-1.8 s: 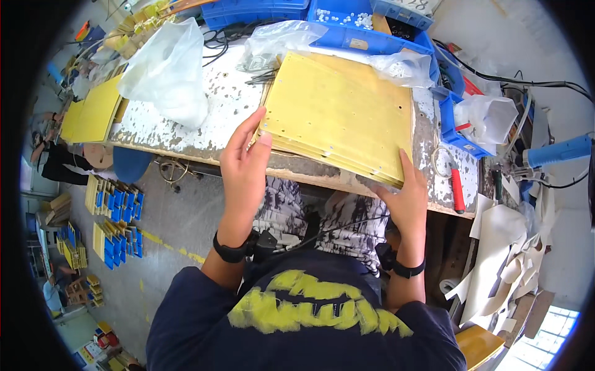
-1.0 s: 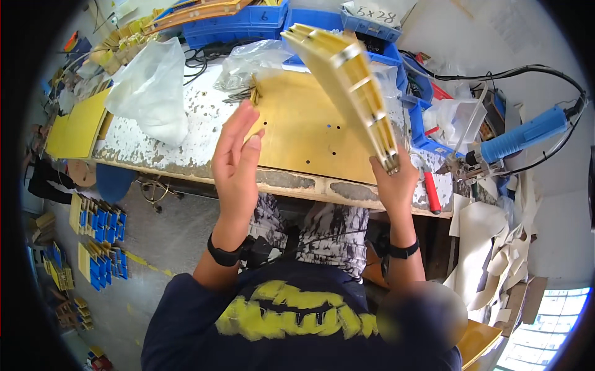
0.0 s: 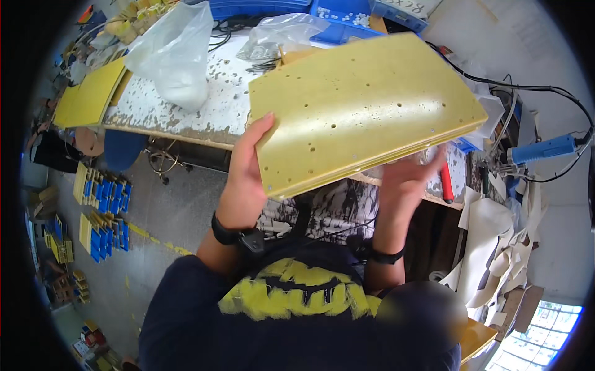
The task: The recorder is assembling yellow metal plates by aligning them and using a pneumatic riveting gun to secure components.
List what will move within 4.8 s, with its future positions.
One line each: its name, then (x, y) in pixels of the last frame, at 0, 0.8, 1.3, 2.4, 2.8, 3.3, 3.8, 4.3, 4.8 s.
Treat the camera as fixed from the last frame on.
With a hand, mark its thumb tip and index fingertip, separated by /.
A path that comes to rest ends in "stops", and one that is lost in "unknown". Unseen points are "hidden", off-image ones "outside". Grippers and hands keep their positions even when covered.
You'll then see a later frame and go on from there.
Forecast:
yellow stacked plate assembly: (358, 111) (341, 131) (341, 118) (363, 123) (377, 123) (378, 137) (383, 135) (345, 119) (364, 128)
left hand: (272, 118)/(295, 109) (258, 106)/(283, 118) (292, 108)/(314, 112) (314, 124)/(304, 81) (328, 122)/(314, 77) (307, 131)/(279, 69) (324, 143)/(301, 98) (359, 153)/(360, 121) (319, 129)/(306, 71)
right hand: (412, 188)/(436, 137) (400, 150)/(432, 126) (376, 152)/(379, 124) (405, 137)/(416, 117) (419, 138)/(433, 124) (442, 171)/(446, 149) (426, 163)/(425, 137) (383, 145)/(395, 114) (399, 142)/(410, 130)

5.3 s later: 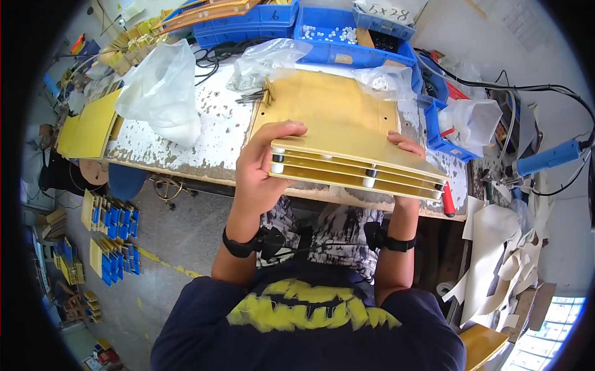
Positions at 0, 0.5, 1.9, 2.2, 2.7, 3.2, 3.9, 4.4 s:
yellow stacked plate assembly: (355, 160) (352, 142) (364, 133) (363, 134) (365, 133) (362, 123) (347, 126) (346, 129)
slim red tweezers: (447, 132) (447, 132) (445, 179) (428, 170) (414, 160) (393, 158) (348, 178) (347, 179)
left hand: (304, 165)/(296, 128) (302, 144)/(291, 117) (325, 154)/(314, 112) (327, 156)/(320, 116) (338, 161)/(322, 114) (350, 158)/(321, 113) (305, 169)/(301, 158) (319, 174)/(312, 172)
right hand: (393, 165)/(398, 144) (421, 182)/(428, 173) (464, 190)/(461, 175) (440, 175)/(438, 162) (425, 159)/(416, 151) (404, 159)/(399, 152) (357, 177)/(349, 175) (355, 177)/(347, 176)

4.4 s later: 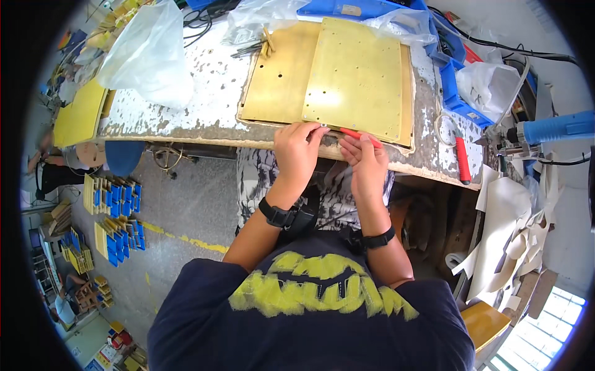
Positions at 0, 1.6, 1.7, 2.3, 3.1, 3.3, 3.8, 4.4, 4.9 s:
yellow stacked plate assembly: (355, 80) (355, 80) (355, 80) (355, 80) (346, 76) (337, 70) (333, 77) stops
slim red tweezers: (357, 135) (390, 156) (390, 155) (436, 146) stops
blue pneumatic riveting gun: (549, 129) (549, 129) (549, 129) (549, 129) (553, 102) (535, 67) (527, 78) (480, 86) (505, 123)
left hand: (326, 129)/(318, 127) (359, 151)/(360, 140) (359, 151)/(360, 141) (289, 121)/(288, 120) (380, 149)/(379, 146) (347, 152)/(346, 148) (320, 142)/(324, 142) (335, 153)/(344, 149) (340, 172)/(345, 175)
right hand: (366, 134)/(357, 132) (397, 159)/(393, 151) (398, 159)/(395, 152) (440, 160)/(446, 148) (553, 101)/(559, 93) (539, 62)/(557, 61) unknown

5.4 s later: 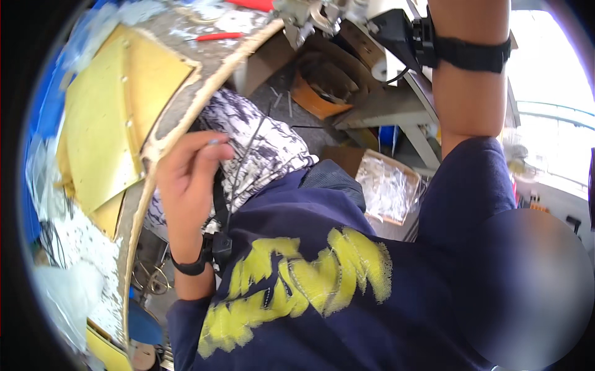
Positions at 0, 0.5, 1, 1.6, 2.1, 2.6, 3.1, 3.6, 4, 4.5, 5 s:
blue pneumatic riveting gun: (321, 14) (272, 26) (43, 162) (57, 171) (56, 177) (57, 186) (60, 167) (61, 164) (49, 134) (74, 54) (78, 50)
left hand: (215, 145)/(222, 138) (234, 153)/(240, 146) (154, 190)/(147, 180) (158, 178)/(149, 167) (158, 178)/(149, 167) (156, 174)/(146, 161) (156, 171)/(147, 160) (151, 173)/(147, 165) (153, 170)/(153, 167) (137, 185)/(132, 177) (119, 143)/(122, 139)

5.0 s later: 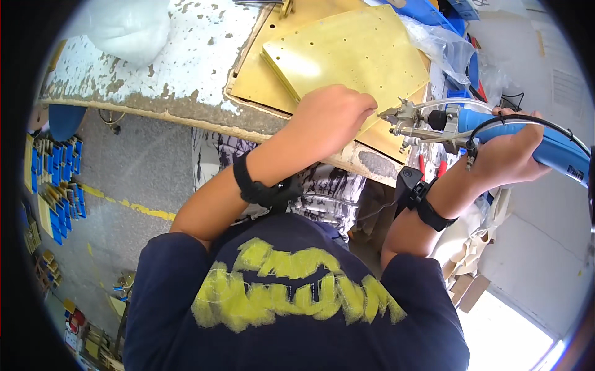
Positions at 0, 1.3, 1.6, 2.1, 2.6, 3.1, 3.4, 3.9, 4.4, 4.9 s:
blue pneumatic riveting gun: (485, 127) (487, 117) (488, 115) (495, 116) (513, 114) (508, 103) (506, 103) (508, 126) (506, 120) (505, 115)
left hand: (368, 113)/(366, 110) (372, 98)/(375, 94) (373, 95)/(374, 96) (364, 108)/(376, 104) (352, 102)/(369, 98) (278, 28)/(279, 22) (280, 32)/(282, 27) (299, 48)/(299, 43) stops
right hand: (533, 123)/(542, 126) (531, 92)/(536, 122) (529, 94)/(537, 118) (532, 94)/(542, 116) (544, 102)/(549, 118) (532, 88)/(543, 105) (533, 84)/(542, 108) (536, 112)/(543, 132) (533, 116)/(543, 111) (532, 103)/(535, 104)

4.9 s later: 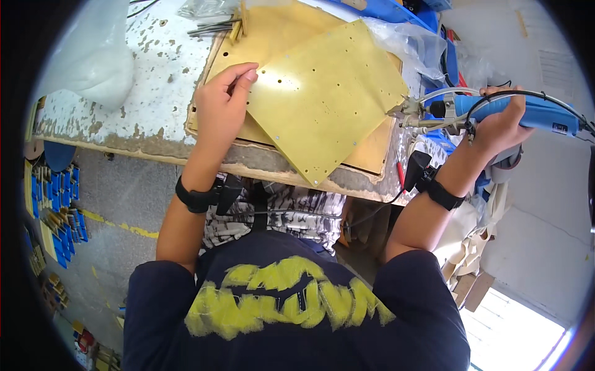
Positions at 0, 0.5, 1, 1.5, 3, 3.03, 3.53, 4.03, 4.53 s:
blue pneumatic riveting gun: (485, 109) (498, 113) (510, 137) (516, 140) (518, 148) (519, 147) (519, 142) (487, 30) outside
left hand: (250, 74)/(252, 67) (255, 72)/(257, 64) (387, 120)/(387, 112) (381, 111)/(380, 107) (354, 109)/(377, 103) (353, 109)/(377, 103) (353, 110)/(378, 106) (255, 40)/(265, 31) (230, 71)/(239, 61)
right hand: (515, 91)/(519, 91) (537, 104)/(540, 106) (557, 134)/(556, 128) (555, 135)/(551, 134) (550, 134)/(547, 133) (550, 133)/(547, 133) (551, 128)/(549, 128) unknown

